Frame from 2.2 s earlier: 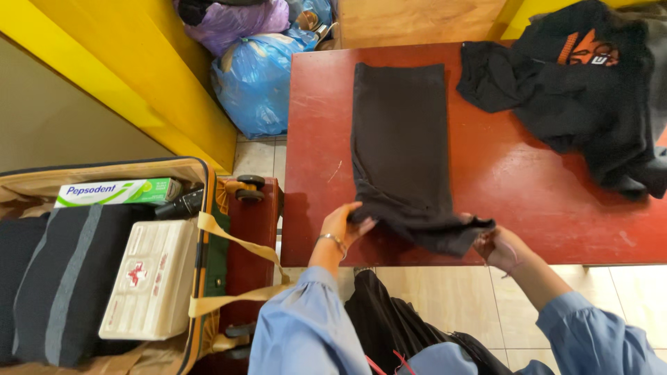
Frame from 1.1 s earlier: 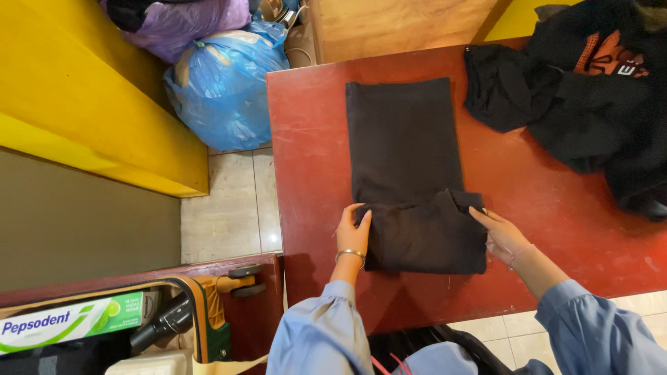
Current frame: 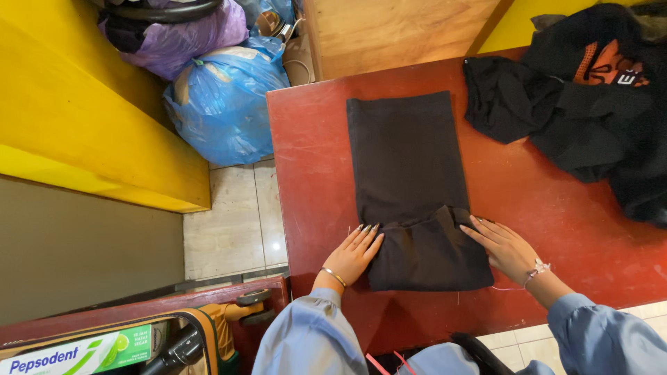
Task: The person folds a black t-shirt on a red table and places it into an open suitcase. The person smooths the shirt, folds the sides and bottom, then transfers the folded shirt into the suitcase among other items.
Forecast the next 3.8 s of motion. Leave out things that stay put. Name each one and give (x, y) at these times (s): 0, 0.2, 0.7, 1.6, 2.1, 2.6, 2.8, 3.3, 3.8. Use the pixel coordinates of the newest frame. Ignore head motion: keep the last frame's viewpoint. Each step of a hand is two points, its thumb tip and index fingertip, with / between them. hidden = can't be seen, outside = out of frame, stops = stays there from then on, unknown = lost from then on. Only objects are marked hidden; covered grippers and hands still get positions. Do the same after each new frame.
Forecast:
black t-shirt: (413, 194) (414, 195) (410, 161) (426, 185) (421, 184) (419, 149) (418, 140) (418, 143) (419, 148)
left hand: (368, 251)/(381, 232) (366, 254)/(381, 235) (361, 200)/(355, 203) (367, 234)/(364, 219) (371, 219)/(390, 198) (366, 166)/(364, 165) (382, 154)/(359, 155) (361, 134)/(358, 136) (385, 137)/(356, 150)
right hand: (490, 250)/(462, 224) (487, 252)/(458, 227) (473, 194)/(475, 208) (499, 210)/(493, 220) (496, 218)/(462, 198) (481, 155)/(487, 168) (470, 140)/(482, 154) (464, 126)/(478, 128) (459, 124)/(476, 138)

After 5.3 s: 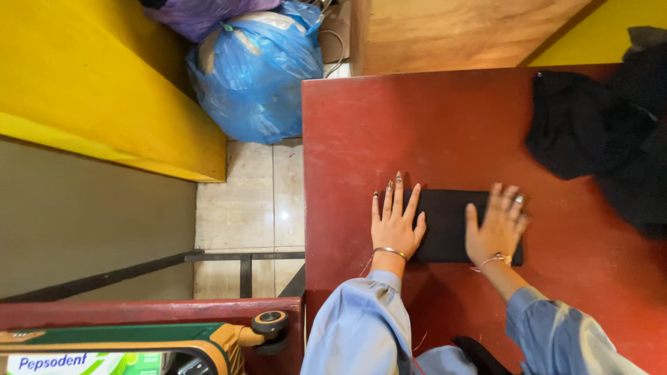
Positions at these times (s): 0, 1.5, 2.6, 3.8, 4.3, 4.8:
black t-shirt: (453, 226) (449, 243) (430, 353) outside outside outside
left hand: (423, 214)/(418, 184) (401, 235)/(368, 223) (375, 361)/(380, 346) outside outside outside
right hand: (466, 209)/(491, 183) (493, 232)/(502, 244) (481, 318)/(462, 324) outside outside outside

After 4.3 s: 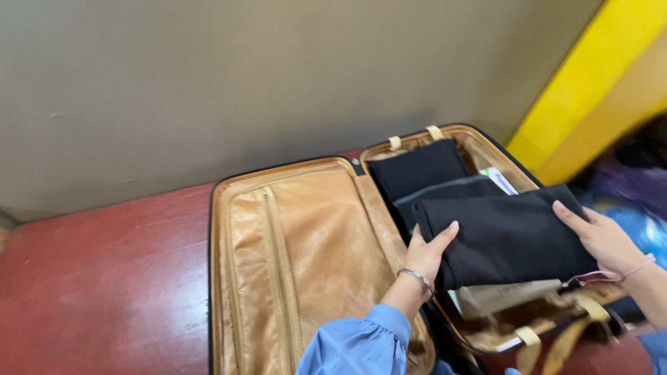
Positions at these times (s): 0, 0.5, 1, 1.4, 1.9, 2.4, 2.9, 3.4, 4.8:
black t-shirt: (502, 236) (459, 200) (458, 202) (461, 197) (457, 199) (456, 200) (459, 204) (461, 206) (458, 214)
left hand: (454, 225)/(442, 214) (424, 192)/(401, 192) (423, 197)/(392, 186) (458, 190)/(454, 164) (451, 203)/(436, 176) (449, 202)/(434, 176) (451, 202)/(436, 177) (443, 229)/(417, 195) (452, 322)/(440, 309)
right hand: (561, 208)/(547, 214) (499, 175)/(508, 187) (492, 181)/(509, 187) (471, 185)/(469, 168) (467, 189)/(470, 166) (464, 191)/(472, 169) (467, 190)/(475, 166) (496, 219)/(514, 189) (557, 314)/(564, 285)

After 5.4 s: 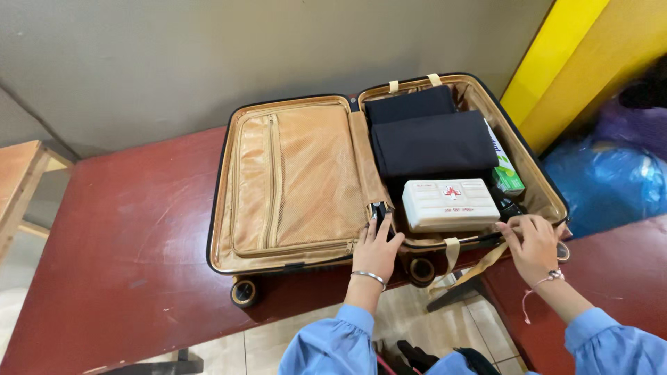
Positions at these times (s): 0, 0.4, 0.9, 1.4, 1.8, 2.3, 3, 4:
tan packing strap with ring buckle: (453, 279) (453, 279) (453, 279) (453, 279) (453, 279) (453, 279) (453, 279) (487, 254)
left hand: (395, 244)/(401, 233) (296, 199)/(277, 176) (240, 207)/(223, 214) (233, 213)/(225, 224) (229, 216)/(220, 223) (225, 214)/(210, 216) (258, 224)/(222, 218) (470, 247)/(475, 238)
right hand: (499, 228)/(509, 228) (530, 202)/(567, 188) (549, 195)/(550, 197) (556, 175)/(552, 187) (559, 177)/(560, 191) (533, 177)/(551, 170) (510, 183)/(519, 155) (511, 234)/(500, 218)

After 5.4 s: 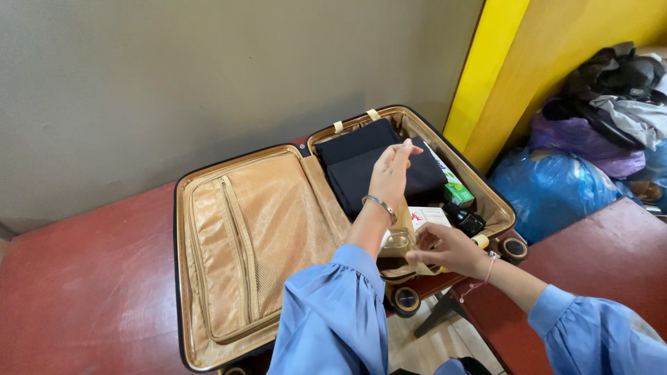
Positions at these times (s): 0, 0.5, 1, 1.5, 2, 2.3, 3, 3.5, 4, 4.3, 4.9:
black t-shirt: (365, 179) (365, 179) (365, 179) (365, 179) (365, 179) (365, 179) (365, 179) (365, 179) (390, 171) (396, 173) (394, 177)
white first aid kit box: (422, 224) (422, 224) (422, 224) (422, 224) (422, 224) (422, 224) (419, 234) (424, 230) (424, 240) stops
tan packing strap with ring buckle: (406, 227) (420, 232) (434, 234) (488, 153) (459, 111) (394, 134) (347, 168) (344, 165) (388, 224) stops
left hand: (409, 147)/(419, 155) (407, 141)/(423, 160) (440, 138)/(454, 161) (444, 148)/(455, 172) (479, 127)/(476, 131) (388, 128)/(397, 127) (334, 160)/(344, 162) (337, 172)/(336, 162) (347, 182)/(334, 172) (375, 168)/(358, 158) (363, 160)/(353, 154)
right hand: (410, 257)/(415, 243) (453, 221)/(447, 224) (427, 235)/(436, 232) (532, 141)/(524, 147) (462, 104)/(458, 91) (444, 149)/(436, 141) (447, 246)/(418, 204) (426, 224)/(413, 197) (437, 158)/(444, 157) (421, 160)/(423, 160) (412, 142)/(414, 141)

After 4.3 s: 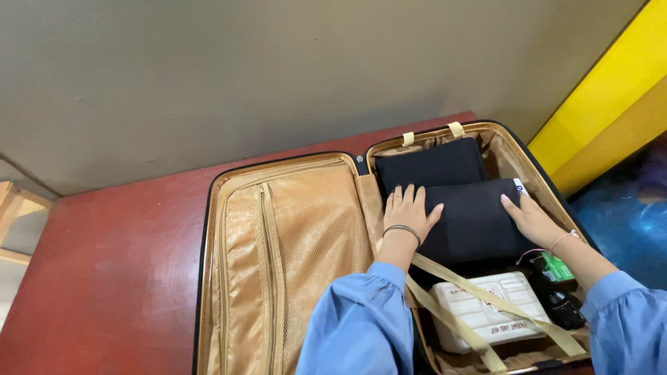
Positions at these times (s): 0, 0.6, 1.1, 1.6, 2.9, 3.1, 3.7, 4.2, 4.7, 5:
white first aid kit box: (489, 310) (489, 310) (489, 310) (489, 310) (501, 310) (522, 302) (550, 146) (507, 121) (491, 135) (492, 129)
left hand: (440, 204)/(419, 186) (425, 188)/(412, 175) (422, 190)/(418, 166) (438, 199)/(429, 182) (453, 286)/(442, 272) (453, 276)/(438, 257) (435, 241)/(428, 242) (474, 198)/(458, 178) (473, 206)/(461, 189) (471, 206)/(461, 189)
right hand: (502, 198)/(503, 193) (496, 172)/(495, 167) (454, 172)/(466, 171) (473, 158)/(471, 164) (503, 314)/(489, 291) (522, 309)/(510, 275) (564, 142)/(581, 137) (515, 129)/(537, 116) (495, 139)/(521, 119) (467, 159)/(506, 100)

